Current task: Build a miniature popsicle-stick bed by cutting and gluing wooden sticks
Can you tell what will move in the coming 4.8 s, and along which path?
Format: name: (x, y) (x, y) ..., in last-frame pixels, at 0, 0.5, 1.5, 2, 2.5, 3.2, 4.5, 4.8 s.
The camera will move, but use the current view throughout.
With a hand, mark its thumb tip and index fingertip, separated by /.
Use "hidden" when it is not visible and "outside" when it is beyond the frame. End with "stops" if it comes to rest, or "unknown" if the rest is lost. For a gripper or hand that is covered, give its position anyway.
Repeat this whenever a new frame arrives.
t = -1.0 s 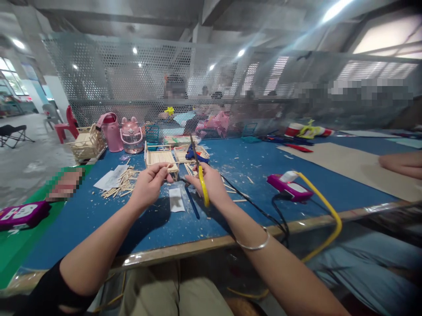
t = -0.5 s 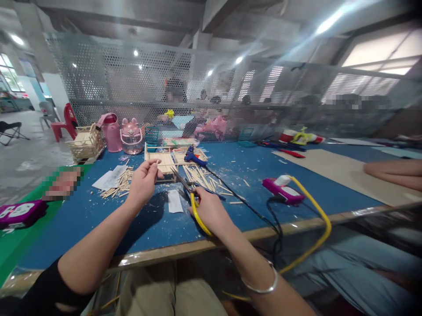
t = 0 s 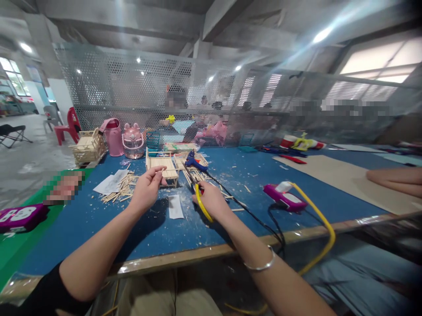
scissors with red and yellow handles: (197, 190) (191, 178) (181, 190) (182, 191) (182, 190) (186, 185) (220, 192) (220, 192)
thin wooden stick: (160, 170) (167, 172) (162, 181) hidden hidden (168, 176) (175, 190) (184, 180)
left hand: (164, 171)/(167, 169) (170, 171)/(171, 172) (167, 179)/(171, 179) (169, 180)/(174, 182) (166, 179)/(171, 180) (170, 177)/(169, 174) (172, 174)/(167, 178) (172, 177)/(171, 182)
right hand: (195, 195)/(195, 187) (182, 182)/(181, 173) (169, 202)/(171, 176) (169, 201)/(172, 179) (170, 196)/(173, 184) (173, 187)/(176, 178) (190, 191)/(183, 176) (182, 176)/(176, 185)

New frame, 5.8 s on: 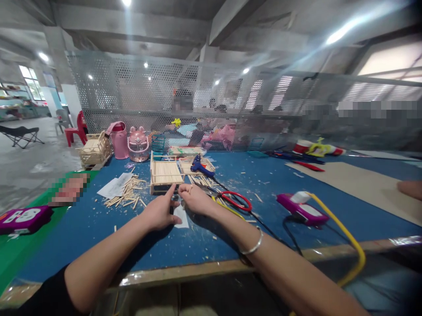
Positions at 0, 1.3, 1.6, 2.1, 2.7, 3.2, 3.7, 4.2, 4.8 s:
thin wooden stick: (186, 191) (189, 194) (187, 193) (183, 192) (189, 195) (189, 204) stops
right hand: (182, 197)/(183, 202) (183, 197)/(183, 203) (178, 194)/(184, 207) (177, 199)/(177, 206) (180, 198)/(183, 208) (180, 204)/(183, 213) (181, 211)/(190, 221) stops

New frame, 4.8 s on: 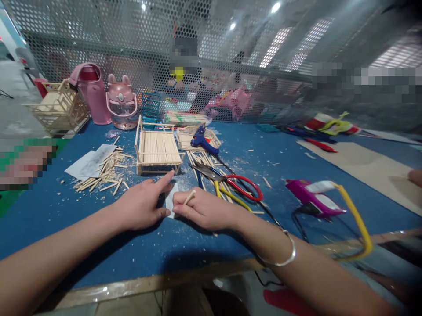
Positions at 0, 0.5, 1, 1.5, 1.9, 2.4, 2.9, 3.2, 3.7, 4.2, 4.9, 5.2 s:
thin wooden stick: (188, 199) (202, 172) (190, 178) (186, 173) (190, 170) (193, 173) (192, 195) (193, 178) (196, 190) (183, 193) (185, 194) (182, 190)
left hand: (169, 211)/(172, 172) (171, 209)/(173, 203) (171, 211)/(170, 208) (172, 211)/(172, 207) (172, 211)/(175, 204) (172, 211)/(175, 204) (172, 211)/(174, 205) (175, 210)/(176, 200) (174, 195)/(174, 202) (177, 199)/(175, 194) (178, 212)/(172, 170) (179, 212)/(174, 171)
right hand: (174, 208)/(187, 218) (188, 176)/(191, 187) (178, 180)/(183, 190) (178, 175)/(179, 186) (181, 175)/(183, 184) (181, 178)/(182, 188) (181, 193)/(188, 202) (186, 177)/(188, 180) (187, 193)/(188, 193) (193, 192)/(188, 194) (196, 193)/(192, 197) (193, 191)/(187, 194)

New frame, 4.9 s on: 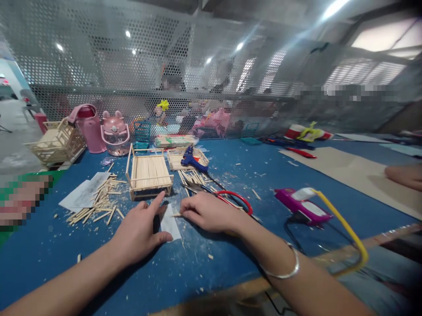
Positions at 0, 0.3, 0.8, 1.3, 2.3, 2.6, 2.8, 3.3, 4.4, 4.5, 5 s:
thin wooden stick: (177, 215) (173, 211) (172, 209) (180, 224) (176, 228) (172, 212) (175, 228) (176, 214) (173, 220) (175, 229) (175, 201)
left hand: (171, 235)/(163, 192) (171, 235)/(165, 193) (171, 235)/(164, 192) (172, 237)/(168, 192) (172, 238)/(168, 192) (172, 238)/(167, 191) (173, 239)/(168, 191) (172, 239)/(168, 192) (170, 237)/(165, 192) (170, 237)/(165, 193) (155, 204)/(157, 197)
right hand: (186, 213)/(184, 218) (184, 212)/(179, 215) (179, 209)/(175, 207) (187, 220)/(182, 225) (183, 225)/(181, 228) (179, 215)/(177, 216) (182, 221)/(178, 225) (183, 218)/(181, 220) (184, 219)/(180, 223) (184, 224)/(181, 229) (187, 200)/(182, 203)

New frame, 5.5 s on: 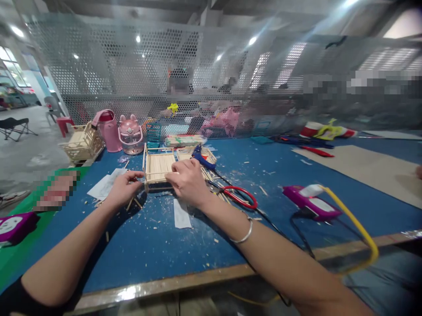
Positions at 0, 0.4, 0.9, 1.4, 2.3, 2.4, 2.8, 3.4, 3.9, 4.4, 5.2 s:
scissors with red and yellow handles: (231, 197) (231, 197) (231, 197) (231, 197) (231, 197) (231, 197) (231, 197) (231, 197) (231, 197) (220, 196) (184, 183)
thin wooden stick: (156, 177) (158, 179) (159, 180) (165, 179) (165, 178) (165, 178) (165, 179) (163, 182) (168, 197) (170, 198) (163, 188)
left hand: (142, 183)/(145, 177) (150, 184)/(149, 180) (151, 181)/(150, 183) (151, 181)/(150, 184) (152, 180)/(150, 184) (151, 180)/(150, 182) (151, 181)/(149, 184) (152, 183)/(147, 182) (177, 198)/(179, 206) (170, 192)/(176, 200) (161, 189)/(166, 192)
right hand: (169, 178)/(167, 179) (170, 177)/(168, 178) (170, 178)/(167, 179) (183, 178)/(179, 176) (180, 177)/(180, 177) (180, 178)/(180, 177) (181, 177)/(181, 177) (178, 179)/(176, 181) (185, 219)/(186, 218) (231, 207)/(223, 193) (172, 197)/(173, 177)

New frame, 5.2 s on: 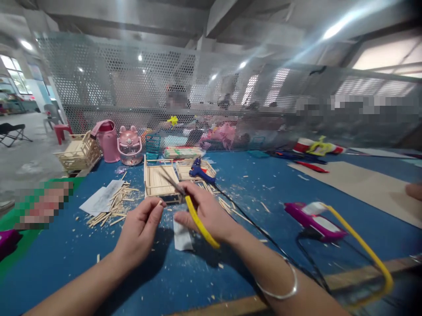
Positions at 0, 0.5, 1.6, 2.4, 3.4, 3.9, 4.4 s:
scissors with red and yellow handles: (188, 200) (183, 217) (186, 221) stops
thin wooden stick: (163, 204) hidden hidden hidden (161, 218) hidden hidden
left hand: (161, 204)/(166, 208) (159, 206)/(163, 214) (162, 209)/(160, 227) (163, 210)/(162, 227) (162, 208)/(164, 222) (160, 212)/(164, 222) (160, 214)/(169, 219)
right hand: (173, 214)/(174, 191) (168, 246)/(168, 204) (170, 237)/(170, 208) (176, 236)/(175, 212) (173, 242)/(172, 207) (173, 244)/(171, 208) (173, 248)/(169, 207)

